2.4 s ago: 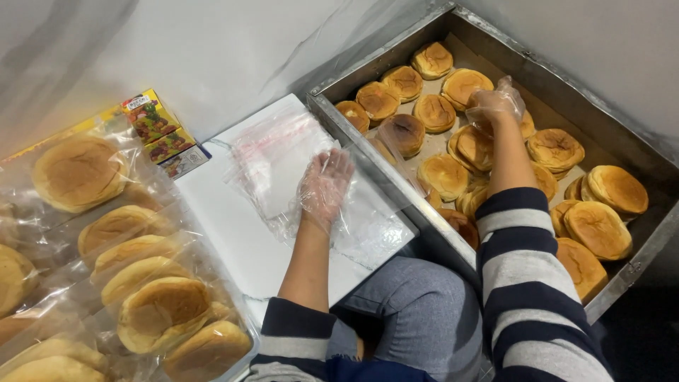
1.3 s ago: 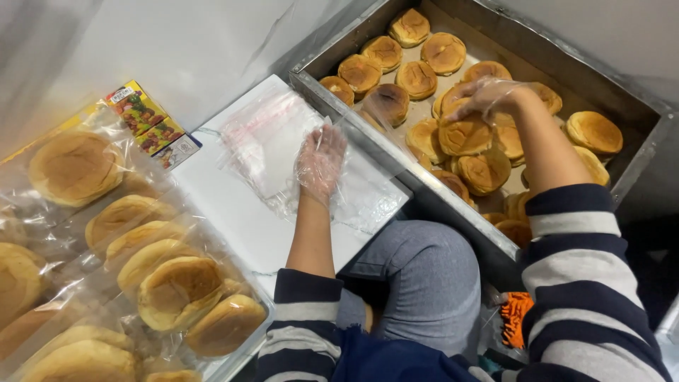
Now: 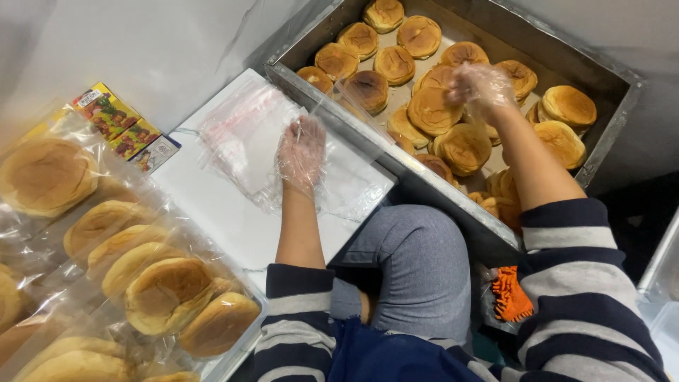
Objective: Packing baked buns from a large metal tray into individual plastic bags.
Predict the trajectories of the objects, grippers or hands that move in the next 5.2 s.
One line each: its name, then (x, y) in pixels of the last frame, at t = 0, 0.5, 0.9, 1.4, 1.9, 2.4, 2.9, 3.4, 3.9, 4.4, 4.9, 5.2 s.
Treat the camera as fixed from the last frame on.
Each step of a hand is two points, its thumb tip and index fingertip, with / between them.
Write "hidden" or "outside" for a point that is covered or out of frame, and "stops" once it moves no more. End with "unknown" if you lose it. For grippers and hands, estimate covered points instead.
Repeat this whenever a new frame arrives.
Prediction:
golden baked bun: (434, 109) (429, 114) (435, 111) (431, 113) (440, 97) (423, 104) (416, 109) (429, 91) (419, 96) (423, 95) (418, 116) (416, 119)
right hand: (462, 70)/(452, 81) (438, 72)/(425, 92) (472, 75)/(470, 77) (432, 127)/(447, 117) (435, 98)/(451, 63) (428, 110)/(430, 83) (424, 112)/(420, 92) (435, 93)/(442, 80) (428, 106)/(429, 86) (431, 84)/(440, 79) (426, 107)/(432, 100) (415, 122)/(433, 108)

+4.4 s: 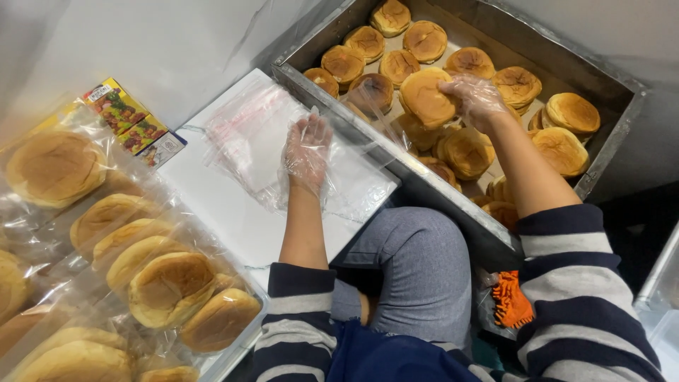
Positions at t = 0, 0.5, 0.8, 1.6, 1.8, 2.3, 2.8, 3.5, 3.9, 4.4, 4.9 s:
golden baked bun: (428, 97) (422, 117) (421, 120) (434, 94) (433, 102) (417, 122) (393, 116) (374, 138) (352, 130) (346, 121) (362, 142)
clear plastic bag: (338, 134) (338, 134) (338, 135) (339, 135) (350, 134) (369, 142) (370, 139) (371, 142) (353, 127) (349, 116) (361, 128)
left hand: (289, 127)/(301, 123) (289, 127)/(301, 123) (289, 127)/(302, 122) (294, 127)/(303, 124) (303, 128)/(311, 123) (318, 125)/(324, 121) (317, 121)/(337, 116) (321, 116)/(354, 113) (327, 123)/(336, 118) (306, 120)/(320, 110) (339, 126)/(341, 120)
right hand: (435, 86)/(444, 81) (430, 108)/(436, 102) (419, 123)/(437, 110) (451, 81)/(448, 74) (447, 88)/(443, 73) (427, 103)/(422, 91) (414, 102)/(411, 86) (402, 129)/(399, 119) (433, 69)/(398, 96) (391, 101)/(381, 104) (408, 102)/(410, 104)

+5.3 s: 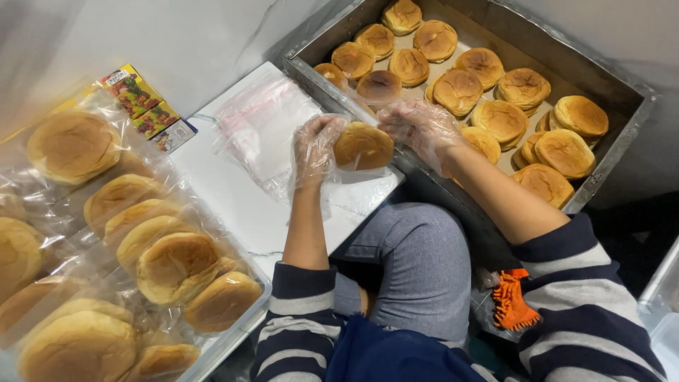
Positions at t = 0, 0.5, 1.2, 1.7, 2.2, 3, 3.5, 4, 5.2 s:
golden baked bun: (362, 146) (354, 147) (354, 153) (351, 152) (349, 152) (360, 161) (346, 175) (330, 172) (37, 193)
clear plastic bag: (363, 131) (354, 133) (352, 138) (349, 145) (349, 151) (360, 159) (347, 172) (330, 171) (34, 190)
left hand: (345, 120)/(344, 120) (311, 128)/(313, 129) (307, 133)/(309, 134) (303, 135)/(301, 140) (308, 132)/(309, 143) (324, 144)/(322, 142) (336, 171)/(328, 160) (296, 232)/(286, 199) (114, 377)/outside
right hand: (404, 101)/(394, 108) (392, 105)/(393, 102) (385, 114)/(395, 108) (388, 125)/(379, 114) (386, 120)/(388, 124) (384, 115)/(385, 127) (375, 131)/(373, 126) (355, 131)/(350, 136) (91, 130)/(101, 137)

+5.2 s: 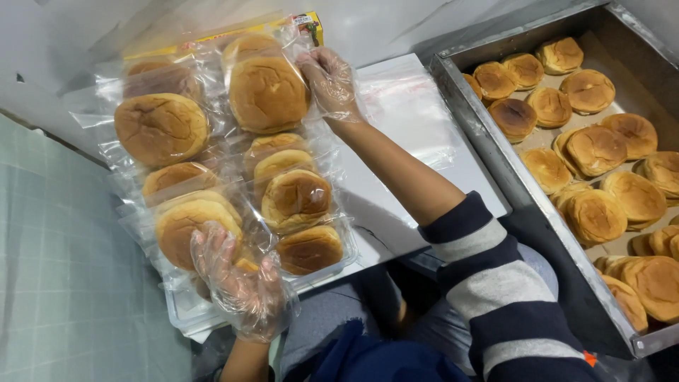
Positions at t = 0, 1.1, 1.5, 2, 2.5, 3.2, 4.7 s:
clear plastic bag: hidden hidden hidden hidden (401, 126) (398, 127) (434, 95)
right hand: (302, 60)/(304, 69) (333, 59)/(331, 54) (426, 104)/(426, 99) (398, 140)/(405, 130) (385, 143)/(399, 131) (399, 138)/(402, 134) (460, 90)/(455, 89)

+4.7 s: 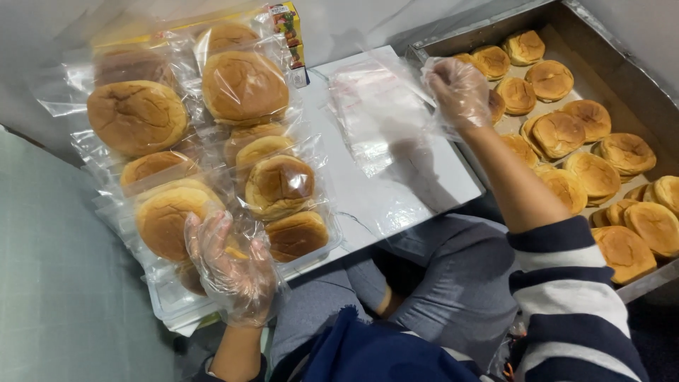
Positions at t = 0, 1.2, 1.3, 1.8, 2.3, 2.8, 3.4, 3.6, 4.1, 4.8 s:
clear plastic bag: (408, 83) (462, 97) (463, 101) (465, 107) (466, 106) (472, 113) (474, 116) (485, 118) (494, 124) (475, 141)
left hand: (257, 239)/(231, 221) (424, 109)/(431, 102) (426, 111)/(434, 105) (430, 116)/(439, 109) (434, 117)/(443, 108) (437, 119)/(442, 109) (437, 119)/(446, 115) (429, 117)/(440, 115) (420, 109)/(428, 96) (417, 107)/(440, 95)
right hand: (432, 79)/(427, 77) (514, 82)/(523, 70) (502, 94)/(509, 80) (498, 103)/(507, 97) (503, 93)/(509, 98) (503, 110)/(515, 102) (496, 115)/(501, 109) (510, 98)/(494, 100) (515, 91)/(488, 101) (496, 117)/(462, 107)

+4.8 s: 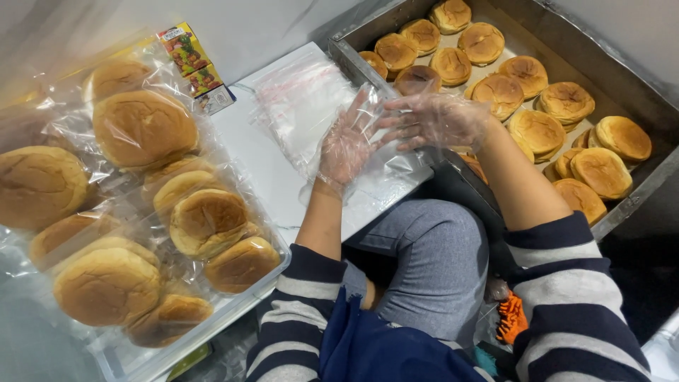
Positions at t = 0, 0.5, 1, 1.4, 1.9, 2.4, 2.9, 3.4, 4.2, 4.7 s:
clear plastic bag: (403, 133) (403, 132) (399, 139) (394, 140) (384, 139) (371, 135) (369, 140) stops
golden baked bun: hidden hidden hidden hidden hidden hidden (512, 162) (512, 162) (510, 162) (512, 114)
left hand: (339, 107)/(361, 89) (333, 106)/(364, 90) (334, 105)/(362, 90) (332, 110)/(352, 90) (329, 112)/(343, 108) (323, 116)/(333, 112) (326, 120)/(336, 113) stops
right hand: (417, 105)/(385, 99) (422, 90)/(385, 103) (415, 92)/(372, 109) (406, 95)/(363, 118) (412, 91)/(370, 107) (438, 72)/(398, 96) (507, 63)/(490, 80) (555, 157)/(539, 159) (522, 166)/(525, 144) (513, 105)/(523, 110)

